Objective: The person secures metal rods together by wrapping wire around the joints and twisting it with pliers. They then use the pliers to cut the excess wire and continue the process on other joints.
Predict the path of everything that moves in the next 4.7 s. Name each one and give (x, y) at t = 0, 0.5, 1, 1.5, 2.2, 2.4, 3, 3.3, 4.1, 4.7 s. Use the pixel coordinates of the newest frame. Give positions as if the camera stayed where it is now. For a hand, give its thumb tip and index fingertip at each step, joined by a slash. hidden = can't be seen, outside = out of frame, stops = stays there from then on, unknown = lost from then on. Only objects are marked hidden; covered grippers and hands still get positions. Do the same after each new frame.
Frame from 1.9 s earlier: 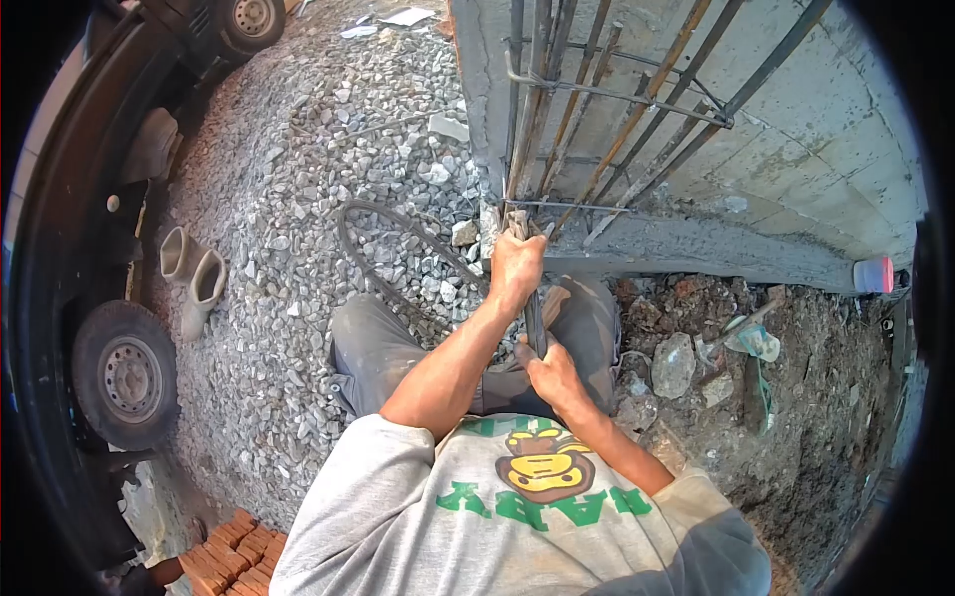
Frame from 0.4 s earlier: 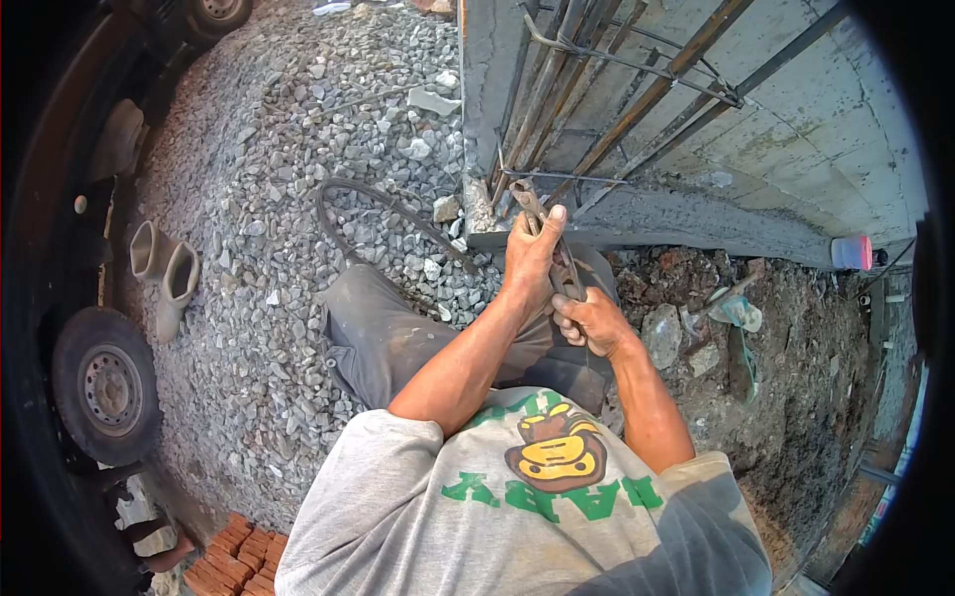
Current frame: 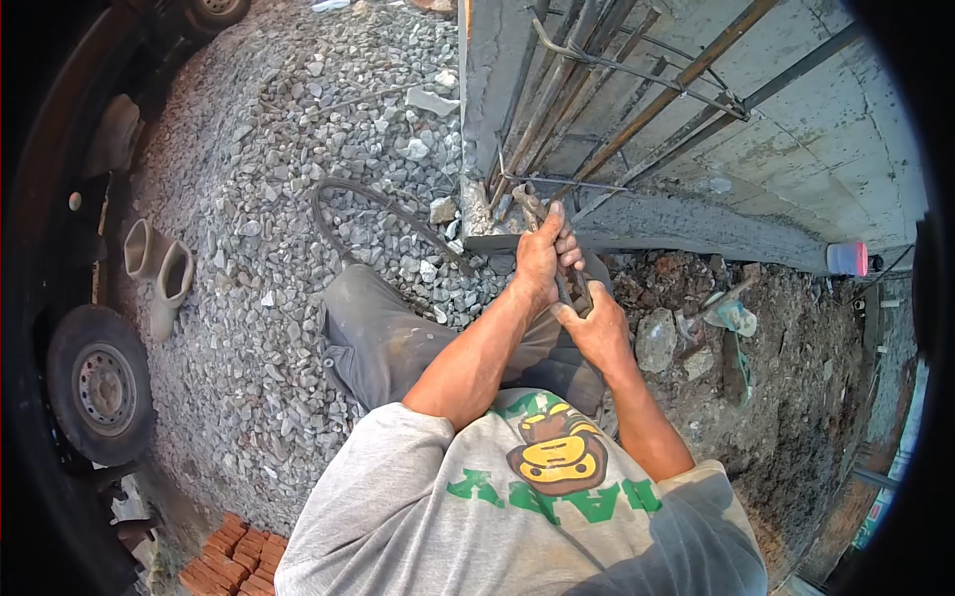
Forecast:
long metal pliers: (555, 253) (542, 259) (548, 252) (537, 258) (545, 265) (546, 265) (539, 255) (566, 266) (668, 343) (668, 339)
thin tie wire: (579, 355) (576, 361) hidden hidden hidden hidden hidden (522, 287) (565, 300) (545, 248)
left hand: (555, 201)/(560, 234) (549, 212)/(556, 233) (553, 192)/(558, 232) (548, 207)/(553, 228) (554, 222)/(549, 233) (549, 204)/(552, 233) (534, 211)/(543, 218) (543, 235)/(546, 233) (575, 254)/(574, 260) (537, 235)/(542, 242)
right hand: (560, 310)/(573, 294) (554, 303)/(546, 313) (567, 308)/(589, 280) (555, 300)/(541, 319) (550, 302)/(538, 328) (546, 305)/(533, 323) (524, 304)/(531, 293) (526, 298)/(535, 299) (654, 336)/(645, 339) (561, 268)/(559, 249)

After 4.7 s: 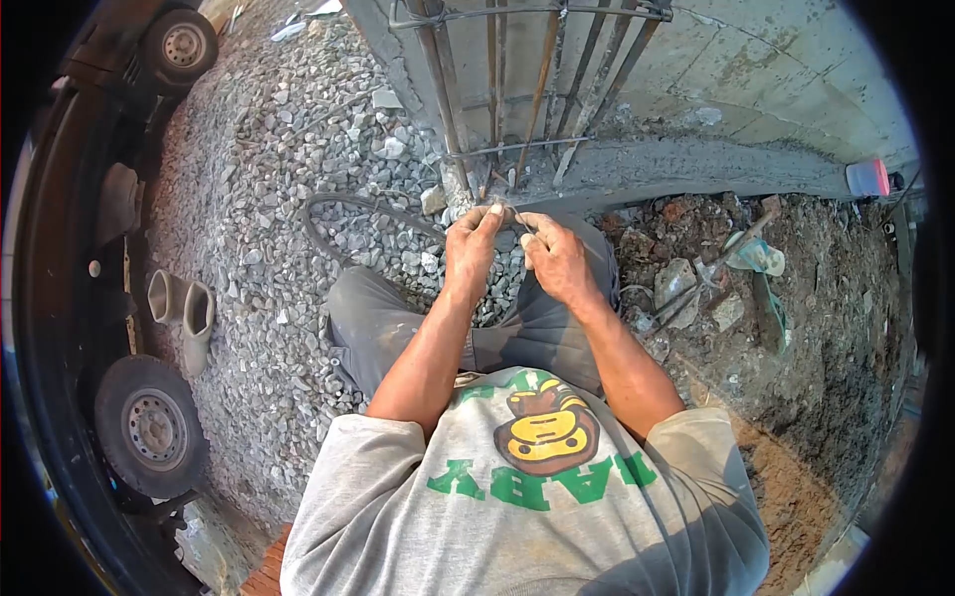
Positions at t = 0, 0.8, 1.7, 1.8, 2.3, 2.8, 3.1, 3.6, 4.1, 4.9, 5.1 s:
long metal pliers: (679, 302) (679, 302) (679, 302) (679, 302) (679, 302) (679, 302) (679, 302) (679, 302) (679, 302) (687, 299) (645, 255)
thin tie wire: (510, 219) (470, 182) (478, 191) (477, 191) (479, 204) (480, 201) (478, 197) (482, 221) (467, 255) (495, 311) (495, 317)
left hand: (498, 208)/(508, 213) (451, 181)/(449, 182) (461, 190)/(465, 195) (461, 191)/(466, 195) (466, 190)/(471, 193) (466, 192)/(462, 196) (465, 197)/(464, 197) (479, 197)/(479, 203) (473, 196)/(480, 200) (475, 199)/(455, 188) (476, 202)/(463, 189)
right hand: (528, 236)/(526, 216) (494, 187)/(478, 176) (498, 204)/(491, 184) (497, 202)/(487, 183) (491, 219)/(486, 200) (501, 214)/(495, 205) (502, 200)/(495, 195) (487, 237)/(481, 222) (490, 290)/(485, 275) (679, 300)/(671, 302) (634, 288)/(627, 283)

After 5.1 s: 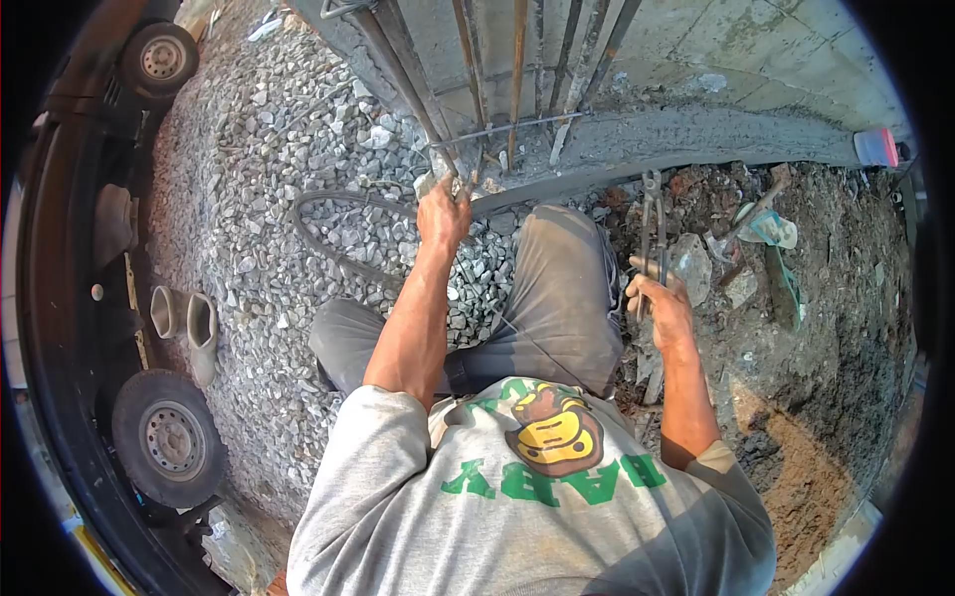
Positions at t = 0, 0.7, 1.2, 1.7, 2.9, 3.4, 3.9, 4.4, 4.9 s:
long metal pliers: (652, 243) (497, 239) (492, 238) (493, 253) (490, 245) (499, 213) (491, 250) (495, 229) (498, 233)
thin tie wire: (495, 310) (499, 311) (499, 311) (506, 314) hidden hidden (561, 320) (562, 312) (568, 322)
left hand: (466, 190)/(452, 176) (456, 195)/(450, 193) (457, 195)/(452, 191) (477, 198)/(469, 199) (494, 194)/(504, 214) (473, 170)/(510, 176) (480, 185)/(493, 198) (495, 179)/(504, 194) (482, 174)/(495, 194)
right hand: (641, 276)/(634, 269) (502, 281)/(496, 245) (502, 287)/(493, 250) (506, 239)/(493, 283) (510, 285)/(522, 268) (517, 211)/(537, 226) (503, 277)/(508, 289) (514, 256)/(524, 270) (515, 271)/(547, 249)

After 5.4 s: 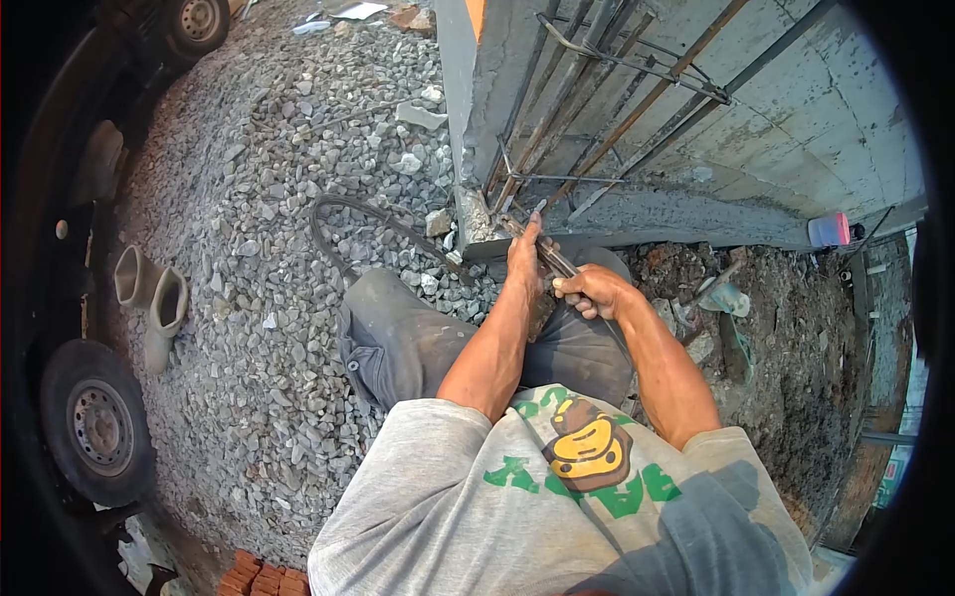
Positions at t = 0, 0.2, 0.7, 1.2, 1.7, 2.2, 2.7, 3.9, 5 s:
long metal pliers: (549, 258) (543, 265) (554, 252) (554, 259) (558, 249) (547, 259) (554, 251) (550, 268) (533, 273)
thin tie wire: (609, 328) (591, 340) (599, 336) (607, 333) (606, 336) (606, 338) hidden (599, 343) (507, 275)
left hand: (533, 214)/(543, 233) (530, 218)/(545, 221) (532, 208)/(542, 216) (540, 219)/(540, 230) (538, 211)/(544, 216) (530, 226)/(535, 229) (529, 215)/(540, 225) (528, 225)/(538, 233) (501, 231)/(513, 234)
right hand: (556, 282)/(563, 294) (552, 284)/(546, 303) (578, 285)/(593, 250) (557, 279)/(566, 296) (584, 281)/(600, 244) (552, 285)/(558, 304) (572, 280)/(585, 271) (554, 281)/(558, 300) (540, 299)/(543, 293)

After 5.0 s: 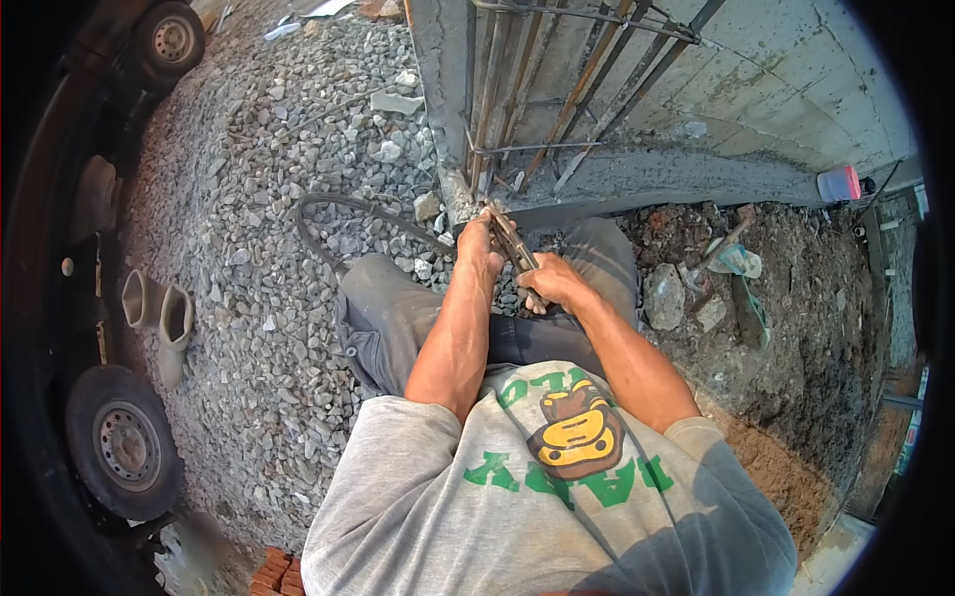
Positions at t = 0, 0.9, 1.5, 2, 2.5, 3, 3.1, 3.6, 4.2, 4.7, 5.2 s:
long metal pliers: (515, 250) (675, 285) (682, 294) stops
thin tie wire: (492, 253) (580, 266) (590, 214) (607, 151) (596, 147) (597, 143) (596, 144) (597, 157) (619, 148) (610, 139) (611, 143)
left hand: (482, 209)/(495, 211) (569, 221)/(568, 230) (578, 178)/(571, 177) (567, 136)/(567, 144) (564, 152)/(560, 148) (565, 167)/(565, 169) (569, 175)/(568, 177) (591, 190)/(584, 196) (649, 175)/(633, 175) (607, 149)/(584, 142) (608, 157)/(583, 141)
right hand: (526, 276)/(529, 269) (659, 298)/(668, 297) (614, 228)/(602, 220) (639, 171)/(621, 155) (618, 151)/(618, 145) (610, 135)/(607, 129) (608, 144)/(603, 136) (606, 155)/(596, 148) (618, 167)/(618, 144) (628, 135)/(629, 137) (626, 145)/(621, 144)

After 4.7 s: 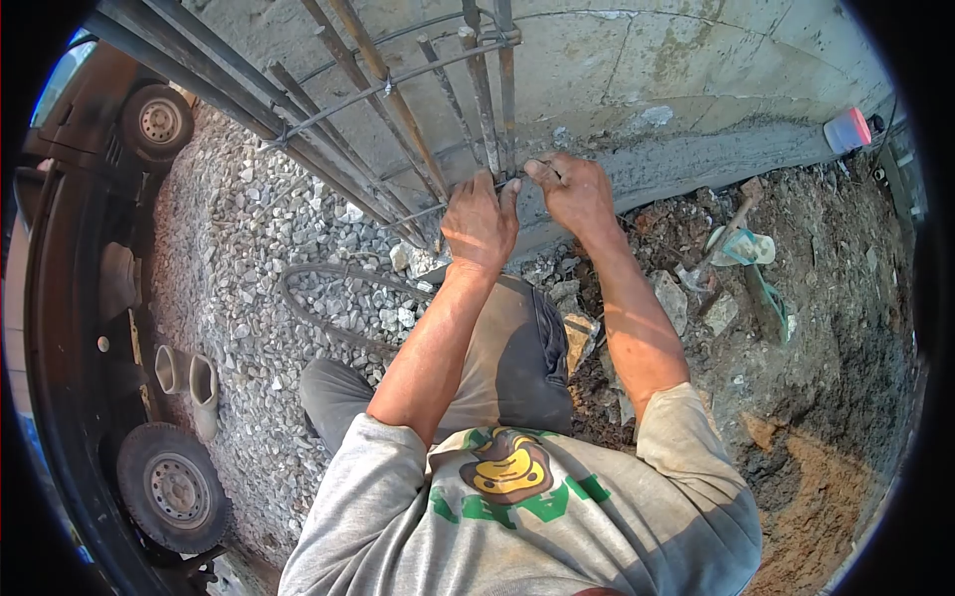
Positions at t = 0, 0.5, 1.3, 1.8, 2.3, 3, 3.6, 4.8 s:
thin tie wire: (516, 174) (521, 177) (535, 182) (539, 182) (511, 153) (496, 177) (491, 183) (516, 178)
left hand: (515, 188)/(489, 185) (519, 195)/(489, 184) (511, 202)/(493, 171) (513, 188)/(489, 174) (514, 184)/(487, 180) (505, 197)/(483, 172) (489, 213)/(474, 189) (500, 189)/(509, 200)
right hand: (533, 165)/(543, 163) (533, 177)/(537, 174) (542, 212)/(543, 205) (553, 166)/(557, 168) (501, 138)/(501, 135) (504, 182)/(495, 163) (501, 177)/(491, 162) (519, 177)/(519, 166)

